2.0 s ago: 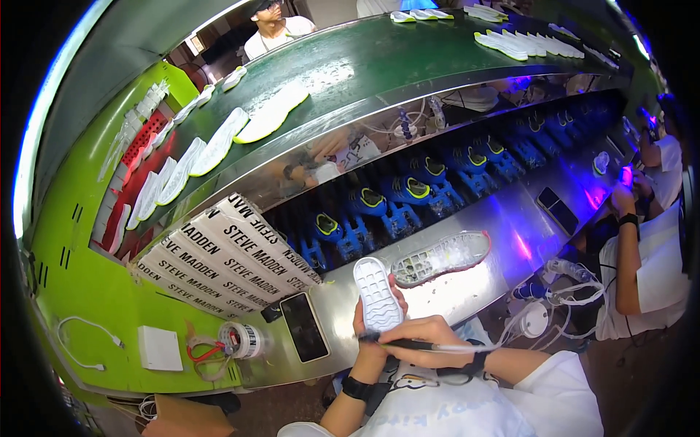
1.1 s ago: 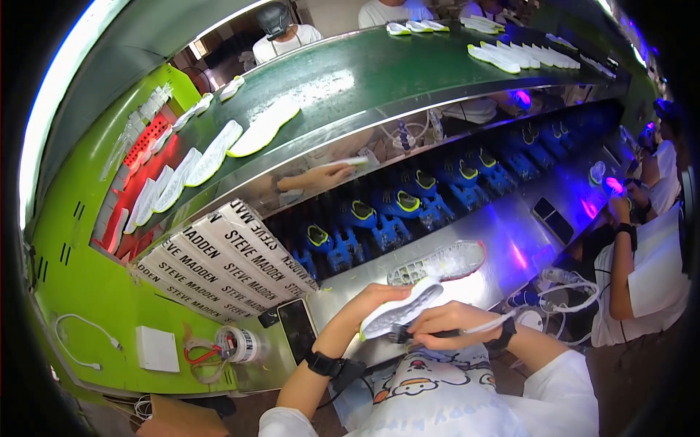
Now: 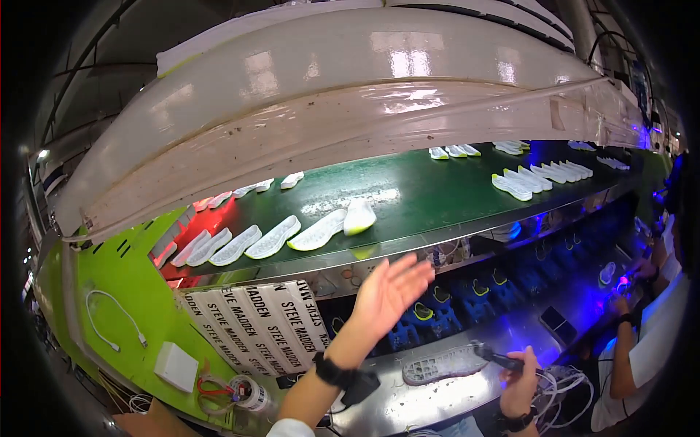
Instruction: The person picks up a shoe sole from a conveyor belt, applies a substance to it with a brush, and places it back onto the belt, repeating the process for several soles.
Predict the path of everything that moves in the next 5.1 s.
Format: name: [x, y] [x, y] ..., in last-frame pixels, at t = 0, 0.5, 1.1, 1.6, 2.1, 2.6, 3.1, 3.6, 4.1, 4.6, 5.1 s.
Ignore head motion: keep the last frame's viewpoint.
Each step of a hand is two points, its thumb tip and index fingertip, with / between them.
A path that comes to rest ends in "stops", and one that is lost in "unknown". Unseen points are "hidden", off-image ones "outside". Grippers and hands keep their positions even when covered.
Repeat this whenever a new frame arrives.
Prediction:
black brush with tube: [499, 358] [523, 350] [500, 361] [495, 360] [489, 357] [486, 360] [481, 360] [485, 360] [483, 358] [493, 359] [493, 360]
left hand: [382, 262]/[408, 259] [392, 426]/[391, 406] [400, 413]/[406, 391] [401, 396]/[401, 375] [388, 384]/[369, 367] [386, 380]/[368, 364] [367, 374]/[358, 372] [384, 381]/[375, 372] [397, 379]/[382, 365] [400, 380]/[386, 364] [400, 385]/[394, 367]
right hand: [533, 347]/[512, 357] [552, 344]/[533, 347] [527, 356]/[511, 356] [515, 358]/[501, 358] [508, 355]/[495, 354] [503, 358]/[491, 356] [500, 358]/[489, 357] [504, 358]/[494, 357] [503, 356]/[491, 354] [510, 358]/[499, 355] [511, 358]/[499, 356]

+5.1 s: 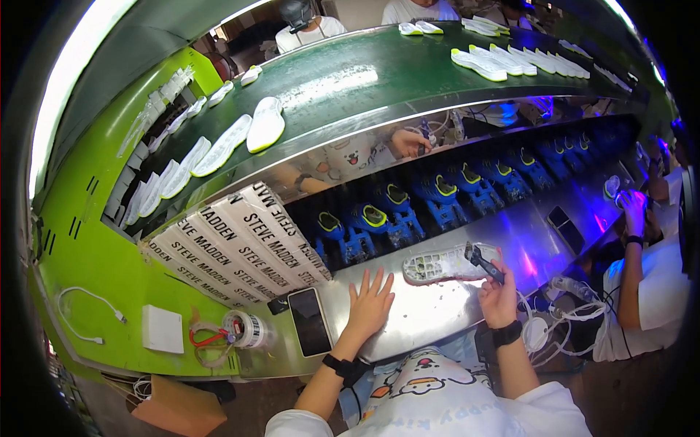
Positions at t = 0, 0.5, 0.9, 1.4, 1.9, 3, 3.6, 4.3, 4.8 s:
left hand: [389, 294]/[379, 273] [405, 359]/[415, 342] [409, 354]/[410, 349] [391, 311]/[387, 309] [383, 291]/[382, 282] [352, 250]/[354, 247] [409, 293]/[408, 281] [408, 299]/[409, 290] [397, 309]/[401, 302]

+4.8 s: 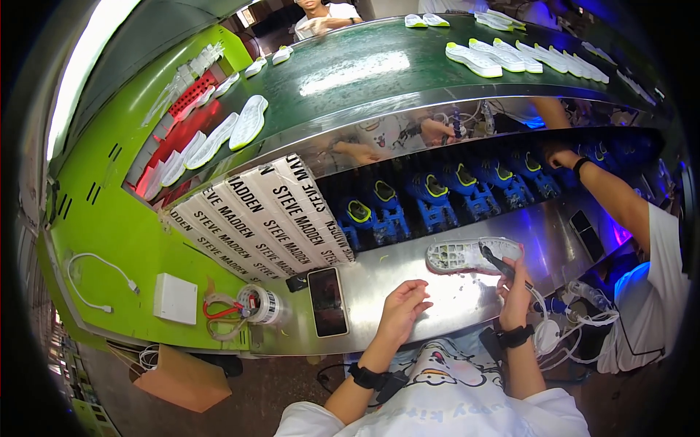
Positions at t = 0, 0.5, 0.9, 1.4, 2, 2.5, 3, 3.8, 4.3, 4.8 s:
black brush with tube: [498, 262] [501, 265] [484, 273] [502, 277] [502, 279] [500, 288] [498, 294] [501, 283] stops
left hand: [418, 292]/[421, 286] [426, 281]/[434, 273] [430, 269]/[450, 264] [446, 261]/[465, 253] [449, 261]/[466, 246] [440, 263]/[458, 252] [440, 268]/[458, 259] [445, 266]/[460, 255] [452, 264]/[462, 250] [430, 260]/[455, 253]
right hand: [523, 260]/[506, 259] [511, 266]/[501, 264] [472, 290]/[478, 283] [486, 280]/[486, 282] [492, 275]/[490, 278] [491, 283]/[486, 278] [490, 287]/[486, 280] [488, 288]/[491, 283] [491, 290]/[496, 285] [491, 296]/[496, 290]

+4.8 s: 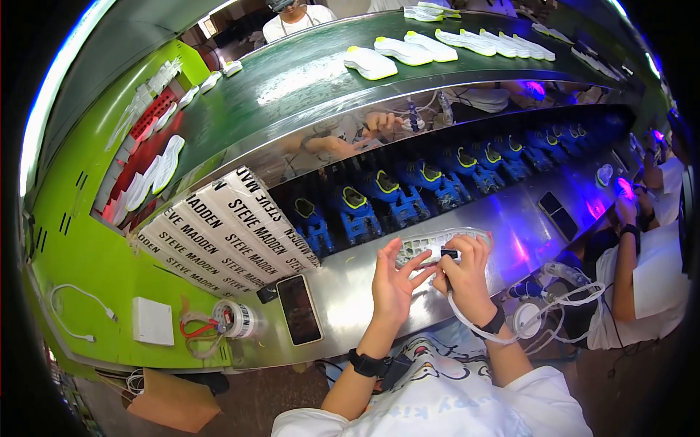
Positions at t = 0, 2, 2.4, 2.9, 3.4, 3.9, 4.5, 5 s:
black brush with tube: [448, 257] [466, 248] [487, 249] [442, 300] [427, 318] [446, 296] [451, 312] [461, 316]
white sole with lime trim: [370, 63] [353, 76] [342, 196] [394, 282] [408, 286] [401, 283] [393, 283] [435, 292]
left hand: [380, 249]/[403, 240] [352, 75]/[335, 80] [327, 208]/[344, 183] [373, 288]/[394, 279] [380, 275]/[403, 272] [376, 273]/[403, 263] [372, 274]/[403, 261] [434, 272]/[445, 274]
right hand: [444, 272]/[447, 264] [466, 253]/[465, 238] [489, 259]/[486, 246] [422, 299]/[418, 286] [427, 337]/[413, 331] [443, 311]/[434, 303] [429, 319]/[421, 323] [453, 323]/[445, 322]

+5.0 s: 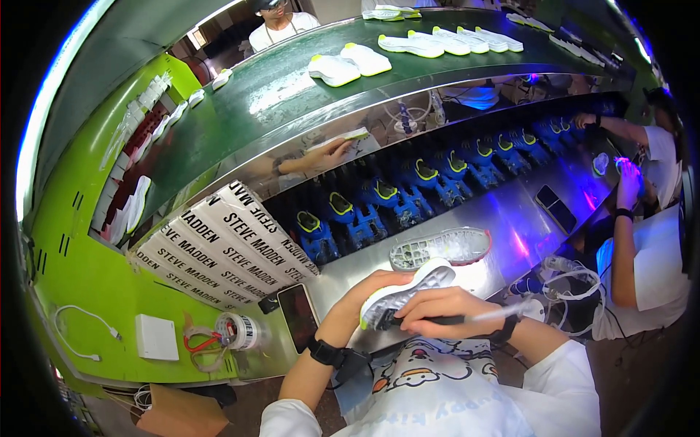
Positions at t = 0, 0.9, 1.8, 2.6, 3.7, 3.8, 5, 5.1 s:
black brush with tube: [429, 320] [489, 249] [441, 299] [439, 310] [463, 309] [454, 317] [534, 245] [529, 238]
white sole with lime trim: [407, 295] [205, 119] stops
white sole with lime trim: [334, 70] [334, 70] [389, 279] [421, 286] [398, 281] [405, 277] [273, 90] [247, 85]
left hand: [406, 276]/[420, 276] [328, 79]/[346, 72] [363, 279]/[388, 266] [398, 272]/[419, 273] [376, 277]/[411, 262] [379, 272]/[413, 258] [322, 104]/[352, 95] [340, 71]/[358, 70]
right hand: [421, 327]/[413, 326] [499, 248]/[492, 242] [441, 301]/[431, 290] [439, 322]/[426, 315] [439, 319]/[432, 323] [446, 321]/[438, 327] [547, 238]/[533, 247] [531, 240]/[527, 234]

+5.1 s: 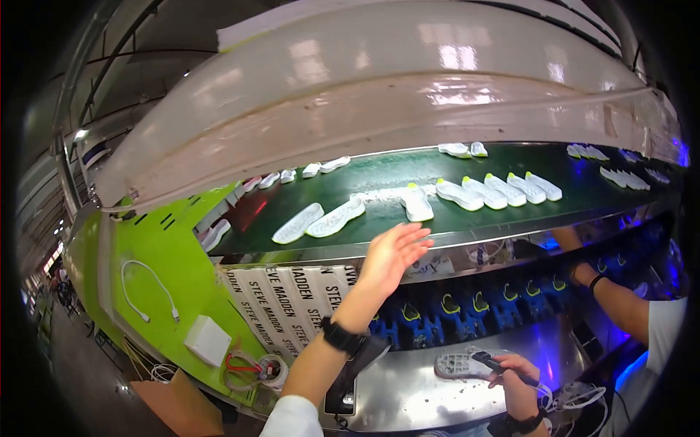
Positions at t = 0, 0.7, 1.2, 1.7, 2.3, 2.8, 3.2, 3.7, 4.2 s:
black brush with tube: [503, 369] [463, 391] [431, 424] [456, 419] [448, 414] [472, 417] [472, 418] [503, 393] [532, 366]
white sole with lime trim: [417, 203] [415, 365] [414, 383] [435, 407] [428, 384] [436, 385] [461, 392] [462, 370] [349, 213]
left hand: [400, 223]/[413, 223] [399, 362]/[417, 352] [395, 382]/[420, 375] [449, 389]/[453, 398] [418, 379]/[441, 365] [426, 371]/[456, 369] [466, 377]/[474, 382] [464, 349]/[479, 349] [451, 188]/[436, 196]
right hand: [504, 371]/[502, 366] [468, 398]/[464, 388] [430, 424]/[425, 413] [456, 422]/[445, 417] [443, 413]/[441, 402] [458, 419]/[450, 417] [471, 422]/[465, 420] [522, 388]/[510, 391] [524, 375]/[527, 362]

